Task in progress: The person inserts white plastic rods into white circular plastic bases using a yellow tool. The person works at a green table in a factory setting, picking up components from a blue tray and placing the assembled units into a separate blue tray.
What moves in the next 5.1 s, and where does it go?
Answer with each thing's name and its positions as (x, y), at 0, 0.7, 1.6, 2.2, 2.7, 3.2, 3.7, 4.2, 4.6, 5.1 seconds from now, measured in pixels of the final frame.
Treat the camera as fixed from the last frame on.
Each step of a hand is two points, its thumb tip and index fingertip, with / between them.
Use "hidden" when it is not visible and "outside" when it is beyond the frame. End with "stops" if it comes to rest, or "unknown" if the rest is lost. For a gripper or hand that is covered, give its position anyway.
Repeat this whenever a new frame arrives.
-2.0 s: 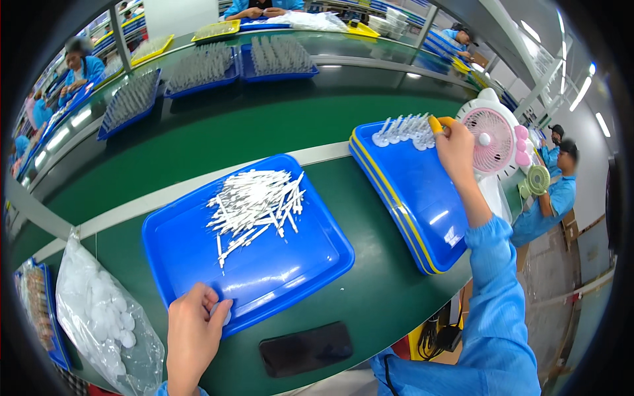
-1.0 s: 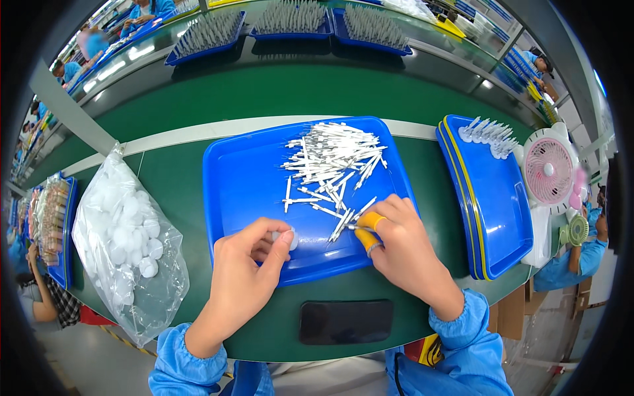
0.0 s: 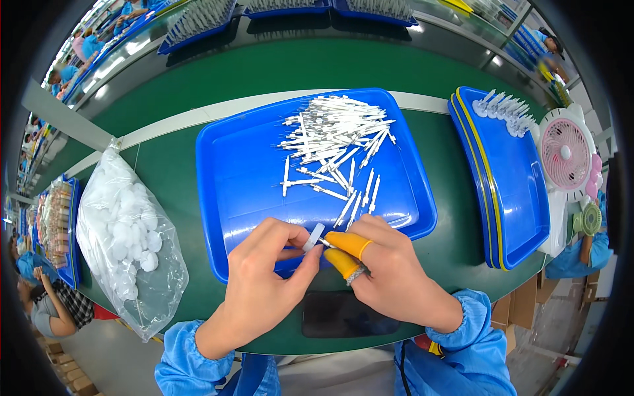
white round plastic base: (313, 237) (302, 233) (312, 236) (310, 237) (314, 238) (317, 238) (313, 237) (313, 237) (316, 240) (290, 219)
white plastic rod: (330, 246) (324, 251) (340, 253) (337, 261) (338, 260) (339, 258) (334, 261) (337, 257) (326, 251) (312, 243)
white plastic rod: hidden hidden (337, 241) (331, 249) (326, 246) (343, 255) (340, 258) (339, 247) (328, 244) (316, 240)
white plastic rod: hidden hidden (363, 186) (363, 186) (363, 186) (363, 186) (345, 239) (337, 241) (328, 245) (318, 236)
left hand: (311, 247)/(306, 237) (295, 243)/(297, 232) (313, 247)/(310, 233) (309, 245)/(304, 238) (311, 250)/(306, 241) (308, 248)/(308, 237) (309, 246)/(310, 236) (312, 248)/(307, 238) (313, 251)/(310, 241) (284, 229)/(286, 217)
right hand: (351, 271)/(331, 243) (364, 232)/(350, 218) (363, 256)/(342, 236) (363, 272)/(342, 248) (351, 274)/(333, 250) (359, 251)/(339, 228) (376, 259)/(354, 231) (366, 258)/(343, 236) (350, 276)/(334, 252) (358, 241)/(339, 225)

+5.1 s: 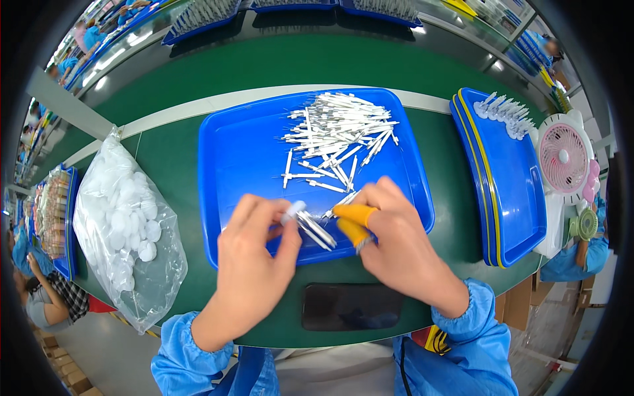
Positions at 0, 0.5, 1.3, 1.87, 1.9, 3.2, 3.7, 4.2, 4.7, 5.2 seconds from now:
white round plastic base: (293, 211) (308, 222) (317, 227) (320, 223) (320, 223) (325, 235) (329, 239) stops
white plastic rod: (314, 236) (325, 252) hidden hidden hidden hidden hidden hidden hidden hidden
white plastic rod: (318, 233) (332, 247) hidden hidden hidden hidden hidden hidden hidden hidden
white plastic rod: (321, 229) (335, 240) hidden hidden hidden hidden hidden hidden hidden hidden
white plastic rod: (338, 206) (335, 232) (329, 234) hidden hidden hidden hidden hidden hidden hidden
left hand: (286, 221)/(289, 209) (303, 232)/(300, 221) (312, 240)/(311, 229) (320, 243)/(312, 218) (321, 241)/(312, 212) (323, 256)/(318, 204) (329, 259)/(322, 209) (329, 266)/(328, 212) stops
right hand: (359, 236)/(341, 218) (361, 255)/(343, 234) (353, 264)/(338, 242) (351, 255)/(333, 232) (353, 252)/(335, 229) (372, 265)/(342, 235) (375, 262)/(349, 230) (372, 266)/(342, 239) (371, 273)/(343, 245) (368, 269)/(339, 247)

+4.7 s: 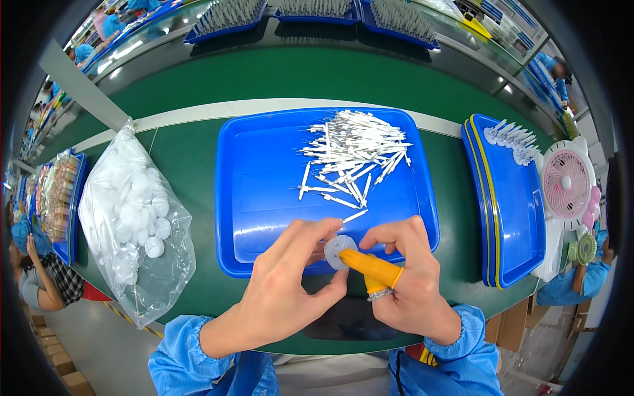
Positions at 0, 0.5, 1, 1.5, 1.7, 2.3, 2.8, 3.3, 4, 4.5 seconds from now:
white round plastic base: (340, 251) (342, 253) (425, 236) (506, 151) (512, 152) hidden hidden hidden hidden hidden
clear plastic bag of white bases: (135, 221) (135, 221) (135, 221) (135, 221) (135, 221) (131, 210) (137, 203) (129, 200) (131, 216) (131, 216)
bunch of white round bases: hidden hidden hidden hidden hidden hidden hidden (148, 218) (183, 262) (262, 194)
left hand: (338, 273)/(340, 223) (337, 275)/(341, 227) (343, 285)/(337, 226) (340, 278)/(346, 250) (318, 258)/(321, 241) (130, 239)/(104, 231) (121, 220)/(100, 219) (109, 217)/(111, 203) (150, 278)/(148, 235) (245, 191)/(243, 166)
right hand: (378, 286)/(354, 258) (374, 283)/(350, 259) (443, 241)/(447, 220) (518, 150)/(517, 143) (519, 144)/(522, 136) (159, 251)/(139, 215) (137, 180)/(152, 149) (135, 187)/(130, 180) (181, 242)/(162, 221) (274, 150)/(258, 129)

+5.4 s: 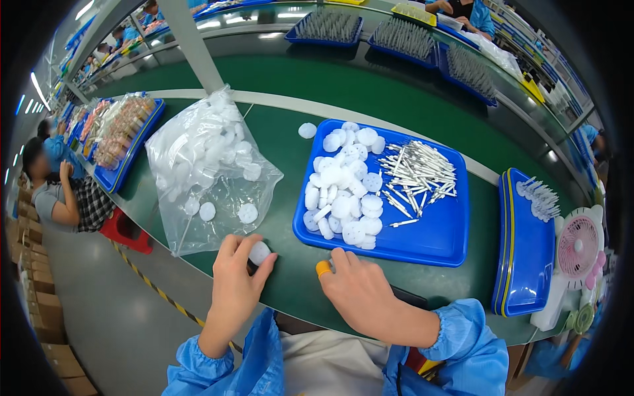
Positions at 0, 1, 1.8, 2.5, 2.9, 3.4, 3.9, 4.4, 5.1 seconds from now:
white round plastic base: (307, 130) (301, 128) (399, 229) (399, 233) (398, 238) (374, 197) (388, 220) (395, 232) (394, 229)
white plastic rod: hidden (397, 227) (401, 245) (398, 244) (397, 247) (382, 221) (397, 246) (402, 263) (404, 250)
white plastic rod: hidden hidden hidden hidden hidden hidden (415, 236) (399, 244) (402, 240)
left hand: (272, 263)/(259, 242) (309, 129)/(301, 126) (389, 237)/(394, 224) (390, 244)/(391, 233) (387, 251)/(392, 237) (369, 206)/(371, 195) (381, 226)/(380, 217) (388, 239)/(388, 232) (387, 238)/(386, 226)
right hand: (337, 289)/(335, 280) (411, 234)/(402, 222) (411, 277)/(411, 246) (404, 275)/(407, 252) (400, 265)/(403, 245) (405, 225)/(403, 219) (425, 252)/(422, 240) (412, 278)/(412, 254) (417, 272)/(410, 242)

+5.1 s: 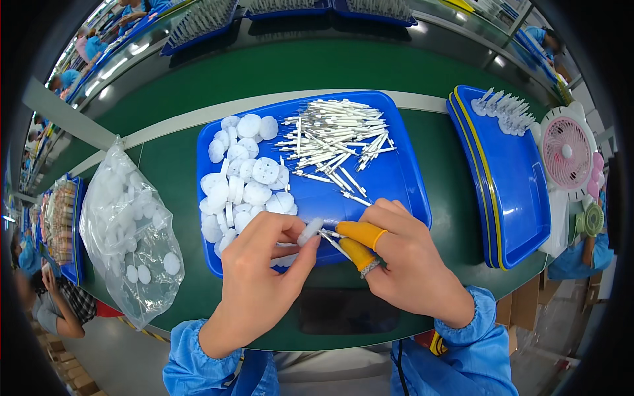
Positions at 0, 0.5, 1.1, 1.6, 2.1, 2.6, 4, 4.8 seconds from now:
white round plastic base: (310, 232) (312, 231) (311, 230) (317, 238) (310, 229) (314, 234) (316, 235) (256, 203)
white plastic rod: (338, 248) (334, 239) (334, 246) (336, 247) (337, 249) (332, 264) hidden (283, 235)
white plastic rod: (334, 234) (333, 234) (332, 235) (327, 242) (340, 245) (341, 262) hidden (288, 221)
white plastic rod: (358, 199) (358, 199) (358, 199) (358, 199) (355, 197) (330, 246) (326, 242) (288, 219)
left hand: (312, 241)/(303, 229) (311, 242)/(304, 231) (310, 241)/(301, 232) (313, 250)/(311, 238) (306, 240)/(306, 227) (309, 243)/(310, 227) (314, 247)/(309, 238) (257, 212)/(252, 199)
right hand: (369, 264)/(345, 233) (365, 267)/(345, 236) (364, 268)/(345, 236) (349, 268)/(336, 243) (369, 221)/(359, 206) (366, 272)/(341, 245) (354, 272)/(336, 246) (335, 202)/(316, 188)

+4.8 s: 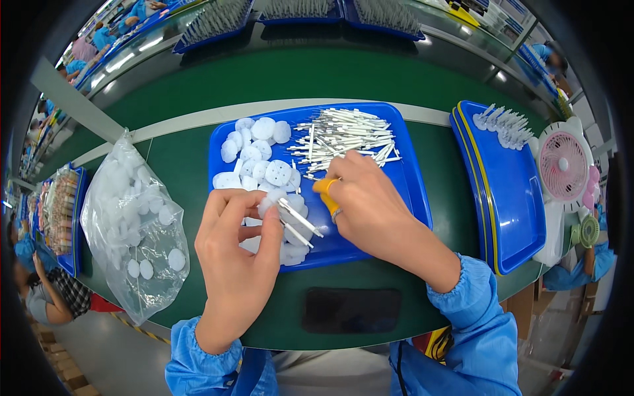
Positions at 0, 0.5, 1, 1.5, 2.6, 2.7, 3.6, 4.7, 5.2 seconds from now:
white round plastic base: (271, 202) (289, 212) (320, 233) (318, 229) (327, 229) (327, 229) (331, 233) (343, 246) (342, 247)
white plastic rod: (296, 234) (308, 251) (328, 273) (334, 263) hidden hidden hidden hidden hidden
white plastic rod: (301, 221) (316, 242) (340, 267) (341, 256) hidden hidden hidden hidden hidden
white plastic rod: (303, 218) (319, 234) (349, 258) (348, 251) hidden hidden hidden hidden hidden
white plastic rod: hidden (338, 208) (337, 238) (341, 236) hidden hidden hidden hidden hidden
left hand: (271, 210)/(267, 197) (291, 220)/(285, 212) (316, 235)/(315, 229) (315, 239)/(318, 226) (326, 250)/(321, 206) (326, 251)/(321, 205) (326, 259)/(324, 209) (340, 269)/(339, 216) (340, 271)/(340, 216)
right hand: (343, 206)/(325, 192) (361, 230)/(352, 214) (369, 269)/(353, 242) (373, 266)/(351, 236) (370, 268)/(350, 237) (371, 269)/(351, 238) (377, 278)/(353, 244) (376, 272)/(356, 243) (379, 269)/(350, 241)

